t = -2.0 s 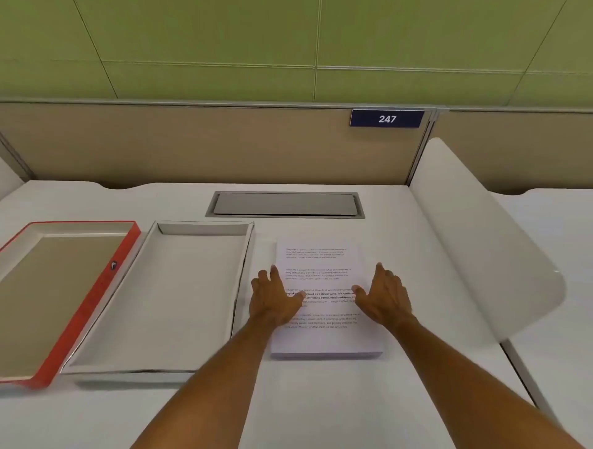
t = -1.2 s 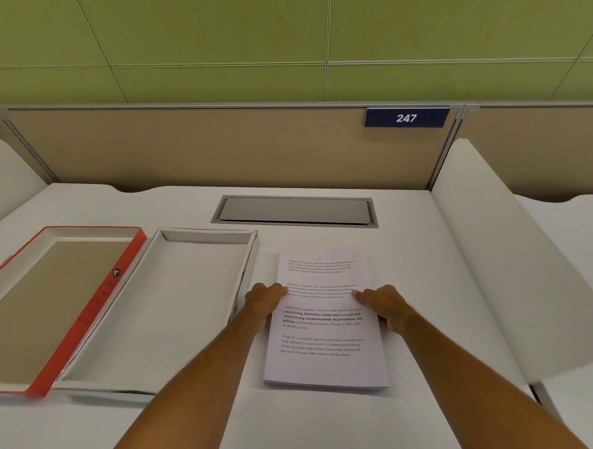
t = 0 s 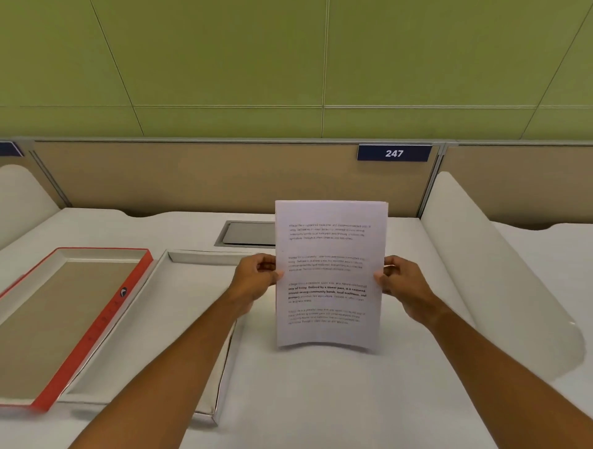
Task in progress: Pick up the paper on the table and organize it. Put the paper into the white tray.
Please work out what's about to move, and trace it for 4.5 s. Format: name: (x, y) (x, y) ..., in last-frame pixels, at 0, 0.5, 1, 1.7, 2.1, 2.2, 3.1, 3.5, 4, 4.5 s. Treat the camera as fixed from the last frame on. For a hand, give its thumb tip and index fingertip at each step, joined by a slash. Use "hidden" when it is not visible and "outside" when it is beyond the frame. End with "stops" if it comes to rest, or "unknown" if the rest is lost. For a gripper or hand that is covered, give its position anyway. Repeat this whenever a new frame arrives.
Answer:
stack of printed paper: (330, 275) (334, 276) (333, 277) (333, 277) (333, 275) (331, 275) (273, 283) (202, 299) (176, 313) (177, 315)
left hand: (280, 272)/(280, 266) (280, 268)/(278, 259) (281, 263)/(277, 252) (283, 273)/(277, 262) (284, 281)/(276, 273) (283, 280)/(275, 273) (211, 276)/(212, 272) (153, 286)/(143, 285) (140, 300)/(139, 294) (148, 297)/(140, 294)
right hand: (376, 272)/(373, 267) (383, 271)/(381, 266) (381, 270)/(381, 259) (376, 281)/(377, 269) (377, 286)/(377, 279) (377, 284)/(376, 278) (320, 265)/(317, 268) (251, 284)/(255, 291) (217, 297)/(224, 297) (218, 296)/(222, 295)

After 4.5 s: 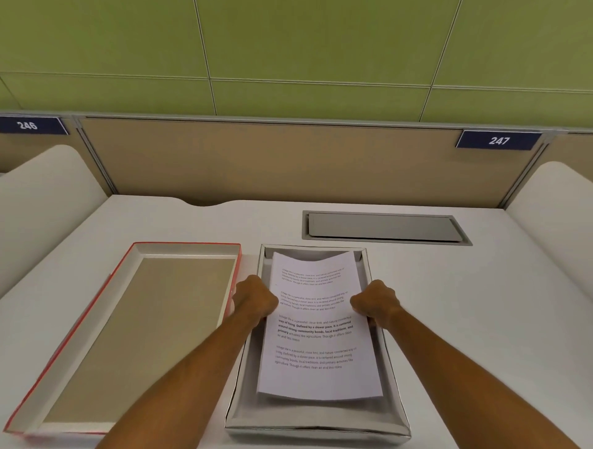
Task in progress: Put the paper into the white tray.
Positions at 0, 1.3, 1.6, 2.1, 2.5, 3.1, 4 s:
stack of printed paper: (318, 322) (315, 328) (315, 330) (315, 329) (315, 329) (315, 329) (308, 330)
left hand: (275, 302)/(268, 299) (275, 280)/(276, 307) (297, 321)/(274, 310) (285, 405)/(279, 322) (307, 386)/(279, 324) (262, 292)/(271, 326) (293, 346)/(255, 293)
right hand: (354, 299)/(360, 299) (349, 317)/(349, 323) (332, 347)/(345, 318) (350, 416)/(343, 329) (338, 391)/(346, 329) (355, 301)/(351, 311) (302, 348)/(331, 283)

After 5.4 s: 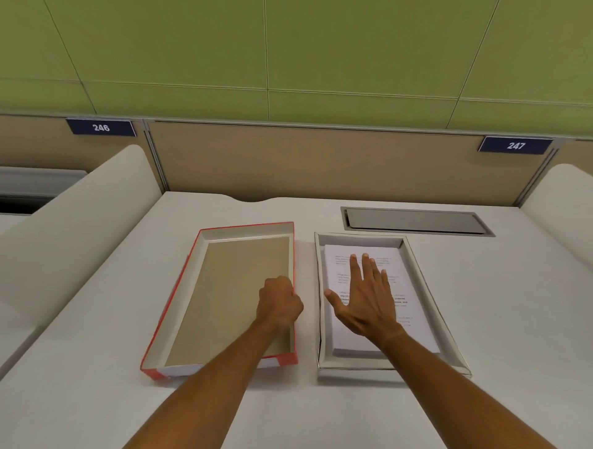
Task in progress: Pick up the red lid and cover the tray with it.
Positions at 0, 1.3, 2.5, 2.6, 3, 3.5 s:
red box lid: (232, 296) (353, 258) (380, 300) stops
left hand: (286, 294)/(289, 297) (281, 247)/(289, 254) (322, 294)/(315, 299) (321, 289)/(313, 294) (321, 290)/(314, 293) (327, 282)/(319, 283)
right hand: (328, 288)/(354, 253) (417, 261)/(400, 270) (435, 296)/(436, 303) (435, 290)/(436, 298) (433, 292)/(436, 299) (427, 285)/(434, 287)

